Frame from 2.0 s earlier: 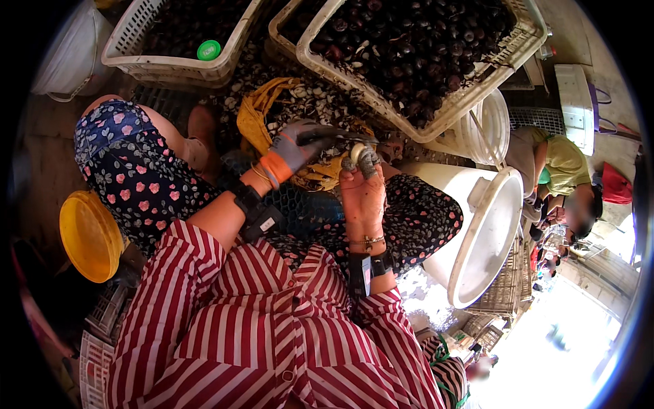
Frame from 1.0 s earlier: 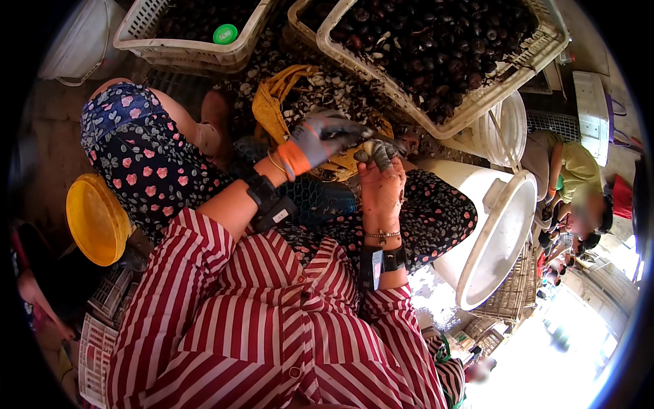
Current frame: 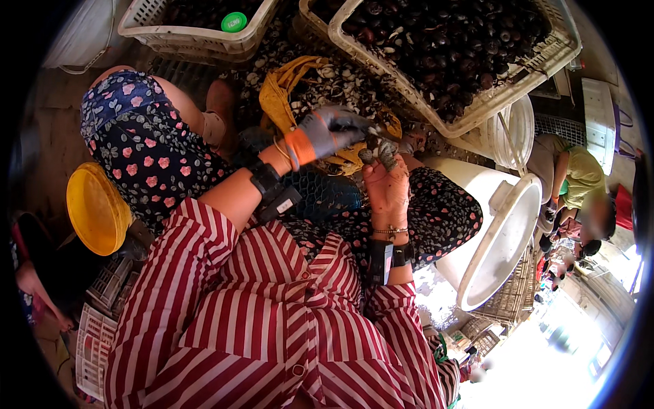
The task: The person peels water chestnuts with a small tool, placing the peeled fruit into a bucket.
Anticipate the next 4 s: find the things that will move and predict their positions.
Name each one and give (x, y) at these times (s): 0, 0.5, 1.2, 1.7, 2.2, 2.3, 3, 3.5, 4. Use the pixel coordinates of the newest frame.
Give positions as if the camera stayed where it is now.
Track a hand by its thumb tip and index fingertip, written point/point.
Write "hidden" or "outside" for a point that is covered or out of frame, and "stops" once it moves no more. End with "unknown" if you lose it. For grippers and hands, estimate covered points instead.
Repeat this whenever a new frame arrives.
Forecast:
small peeling knife: (374, 130) (382, 137) (357, 111) (355, 112) (359, 109) (377, 130) (354, 113) (342, 124) (353, 122)
water chestnut: (376, 148) (377, 143) (386, 141) (385, 145) (389, 147) (389, 148) (386, 148) hidden hidden
left hand: (359, 136)/(366, 124) (366, 138)/(370, 121) (350, 126)/(361, 114) (350, 125)/(361, 114) (351, 124)/(362, 113) (357, 132)/(370, 121) (345, 126)/(354, 115) (324, 127)/(330, 113) (332, 129)/(342, 118)
right hand: (393, 154)/(392, 145) (388, 155)/(385, 141) (390, 153)/(390, 139) (390, 159)/(388, 142) (397, 164)/(394, 140) (397, 164)/(393, 140) (397, 164)/(396, 140) (417, 155)/(401, 148) (438, 98)/(447, 94)

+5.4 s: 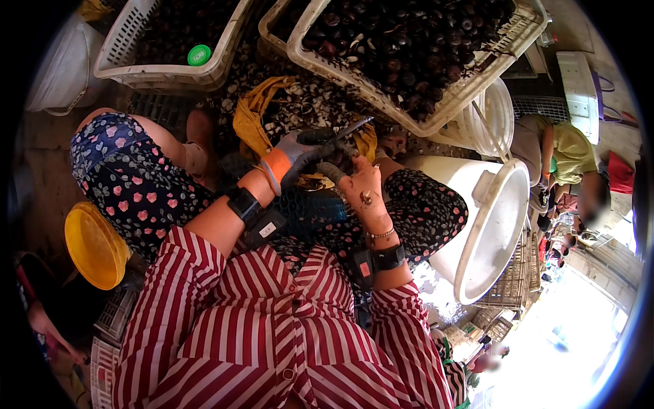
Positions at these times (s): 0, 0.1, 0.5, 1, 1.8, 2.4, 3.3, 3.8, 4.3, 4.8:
small peeling knife: (347, 130) (343, 128) (354, 144) (336, 128) (360, 133) (353, 141) (346, 140) (348, 139) (328, 116) (331, 115)
water chestnut: (341, 158) (337, 155) (368, 154) (366, 159) (359, 162) (367, 155) (373, 158) (365, 157) (363, 157) (366, 149)
left hand: (329, 145)/(332, 138) (330, 145)/(333, 138) (330, 147)/(336, 133) (329, 147)/(335, 133) (349, 151)/(357, 131) (337, 153)/(350, 140) (326, 144)/(332, 132) (331, 150)/(342, 139) (319, 139)/(330, 126) (308, 126)/(320, 115)
right hand: (334, 173)/(337, 158) (336, 173)/(342, 153) (358, 166)/(365, 146) (360, 173)/(365, 154) (344, 168)/(353, 149) (358, 165)/(363, 146) (354, 173)/(355, 151) (355, 164)/(361, 151) (350, 166)/(362, 149) (373, 157)/(370, 146)

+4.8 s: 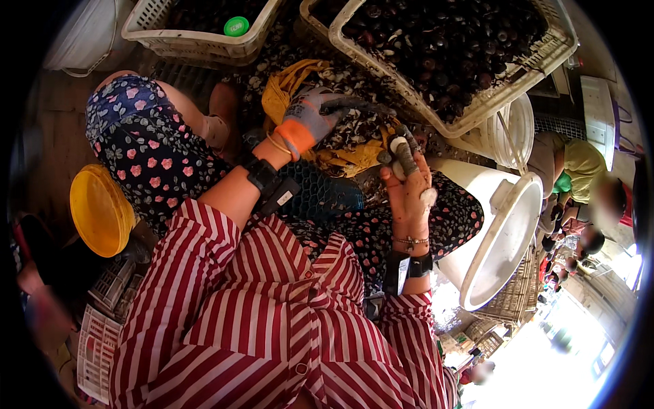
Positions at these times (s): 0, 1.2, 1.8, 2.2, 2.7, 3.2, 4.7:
small peeling knife: (368, 106) (390, 137) (389, 131) (377, 121) (373, 121) (371, 118) (366, 107)
water chestnut: (399, 146) (395, 146) (394, 145) (391, 145) (389, 144) (386, 142) (398, 136)
left hand: (342, 114)/(356, 105) (364, 136)/(381, 126) (367, 133)/(379, 123) (360, 133)/(370, 122) (362, 133)/(371, 122) (361, 132)/(368, 120) (339, 112)/(343, 102)
right hand: (405, 154)/(403, 143) (406, 148)/(403, 136) (404, 149)/(403, 137) (405, 158)/(404, 148) (402, 158)/(403, 147) (398, 158)/(398, 148) (405, 136)/(404, 124)

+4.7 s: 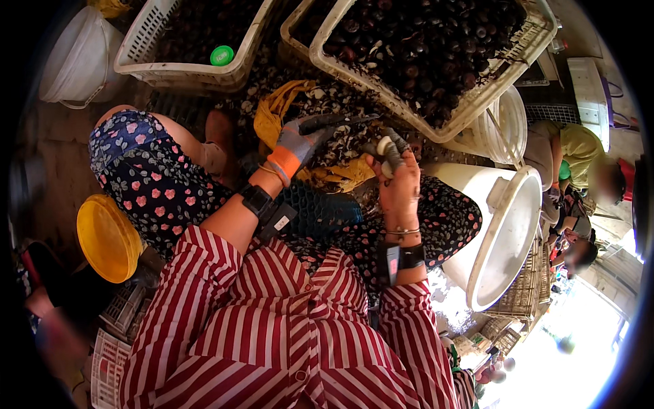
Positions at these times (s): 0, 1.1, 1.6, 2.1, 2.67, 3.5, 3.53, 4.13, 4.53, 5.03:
small peeling knife: (353, 121) (366, 135) (373, 146) (365, 139) (388, 164) (318, 109) (317, 110) (337, 108) (364, 129) (381, 147)
water chestnut: hidden (357, 157) (384, 156) (385, 164) (393, 170) hidden hidden hidden hidden hidden
water chestnut: hidden hidden hidden hidden hidden hidden hidden (371, 102) (359, 160) (392, 163)
left hand: (327, 129)/(330, 119) (344, 144)/(346, 133) (348, 149)/(354, 135) (347, 150)/(357, 135) (355, 160)/(369, 150) (300, 126)/(297, 119) (299, 126)/(296, 120) (317, 129)/(318, 125) (350, 151)/(350, 138) (353, 154)/(357, 139)
right hand: (392, 145)/(390, 133) (350, 168)/(354, 151) (373, 163)/(377, 153) (374, 171)/(376, 161) (388, 173)/(393, 159) (390, 112)/(394, 92) (393, 101)/(397, 84) (368, 97)/(369, 94) (354, 173)/(357, 159) (380, 174)/(386, 158)

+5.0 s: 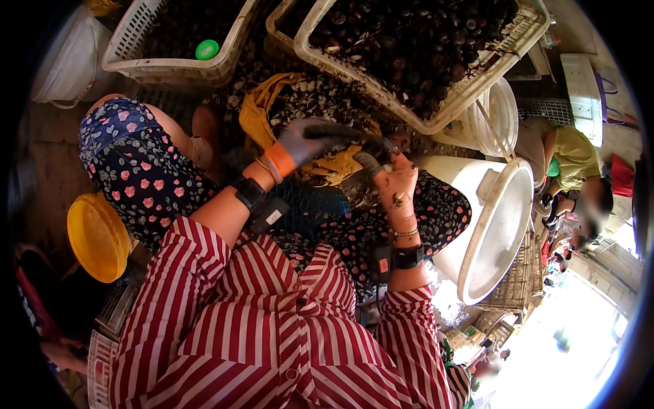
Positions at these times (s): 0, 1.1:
water chestnut: (377, 153) (356, 158)
left hand: (337, 145)/(342, 130) (356, 151)/(359, 138)
right hand: (365, 164)/(371, 149) (353, 169)/(356, 150)

